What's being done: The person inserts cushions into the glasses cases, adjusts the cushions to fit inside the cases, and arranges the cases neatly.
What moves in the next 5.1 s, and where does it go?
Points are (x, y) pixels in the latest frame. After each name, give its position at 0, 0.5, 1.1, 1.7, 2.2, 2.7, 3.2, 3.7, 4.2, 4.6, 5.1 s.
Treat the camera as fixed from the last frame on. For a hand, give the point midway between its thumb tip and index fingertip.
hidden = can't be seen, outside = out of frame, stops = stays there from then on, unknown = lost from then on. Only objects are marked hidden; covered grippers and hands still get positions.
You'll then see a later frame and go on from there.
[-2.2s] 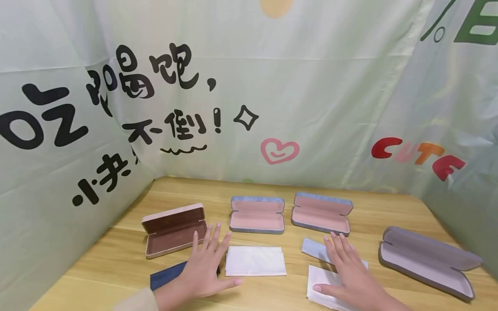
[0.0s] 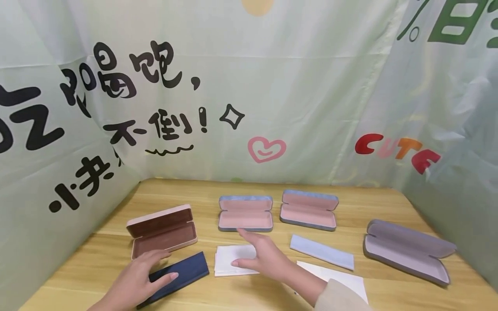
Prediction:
navy blue folded cloth: (176, 277) (176, 277) (176, 277) (174, 279) (172, 280) (171, 282) (171, 270) (170, 258) (166, 255) (168, 250) (164, 246)
left hand: (178, 266) (166, 272) (159, 279) (154, 283) (153, 286) (152, 289) (149, 277) (150, 263) (145, 257) (145, 253) (142, 249)
right hand: (238, 246) (216, 250) (206, 252) (197, 257) (195, 260) (200, 269) (202, 257) (206, 246) (202, 249) (201, 245) (200, 243)

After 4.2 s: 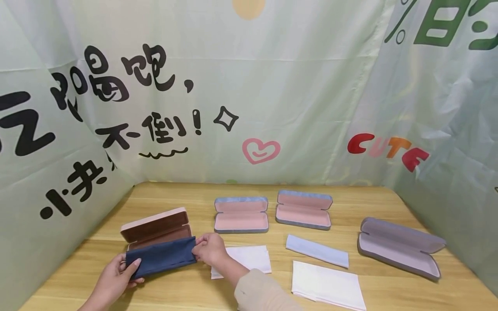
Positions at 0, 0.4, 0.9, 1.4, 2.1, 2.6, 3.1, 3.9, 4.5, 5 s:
navy blue folded cloth: (162, 257) (164, 252) (161, 248) (158, 246) (159, 243) stops
left hand: (140, 261) (140, 257) (137, 253) (132, 253) (134, 254) (132, 253) (133, 253) (134, 251) (134, 254) (140, 247)
right hand: (198, 251) (197, 247) (195, 246) (192, 242) (192, 237) (191, 236) (190, 235) (192, 233) stops

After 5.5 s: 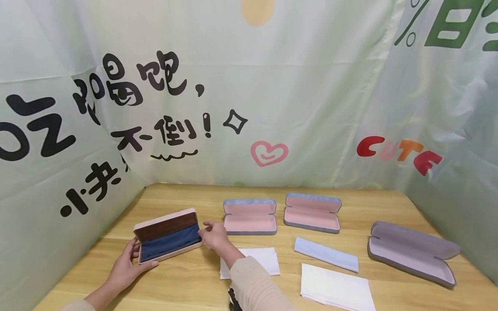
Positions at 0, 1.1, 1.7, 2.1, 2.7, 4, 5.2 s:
right hand: (203, 228) (199, 218) (195, 216) (196, 215) (194, 212) (193, 221) (193, 227)

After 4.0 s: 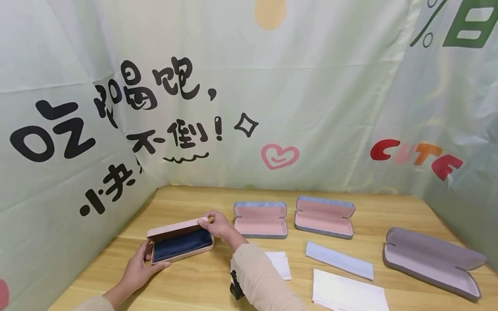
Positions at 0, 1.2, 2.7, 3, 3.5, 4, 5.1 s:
left hand: (162, 252) (165, 255) (163, 253) (163, 254) (161, 252) (154, 240) (185, 219)
right hand: (203, 222) (204, 229) (207, 242) (207, 240) (215, 235) (222, 237) (255, 233)

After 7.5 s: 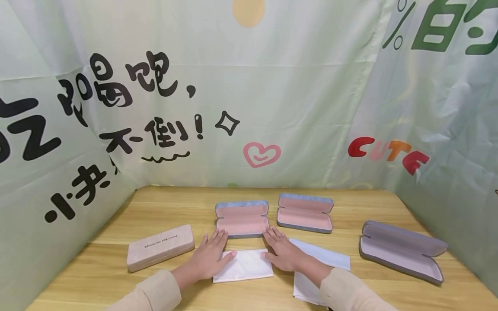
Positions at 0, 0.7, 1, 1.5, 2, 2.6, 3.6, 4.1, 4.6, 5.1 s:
white folded cloth: (244, 265) (244, 265) (244, 265) (244, 265) (244, 265) (242, 267) (243, 263) (244, 251) (243, 238) (242, 231)
right hand: (267, 242) (265, 248) (265, 250) (270, 246) (269, 253) (267, 256) (271, 258) (272, 246) (271, 236) (270, 229)

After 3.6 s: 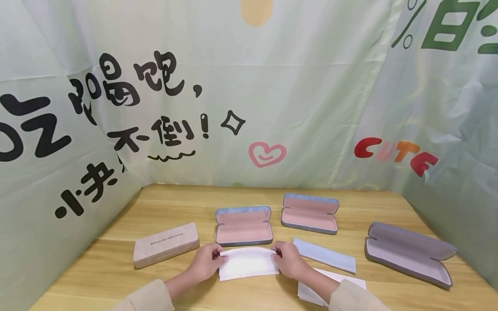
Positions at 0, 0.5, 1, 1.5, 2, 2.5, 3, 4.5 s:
white folded cloth: (248, 263) (250, 250) (248, 238) (248, 231) (246, 230) stops
left hand: (230, 260) (229, 249) (228, 234) (227, 228) (226, 226) (225, 227) (224, 228) (227, 235)
right hand: (276, 258) (277, 246) (275, 236) (274, 228) (273, 227) (271, 226) (272, 228) (269, 208)

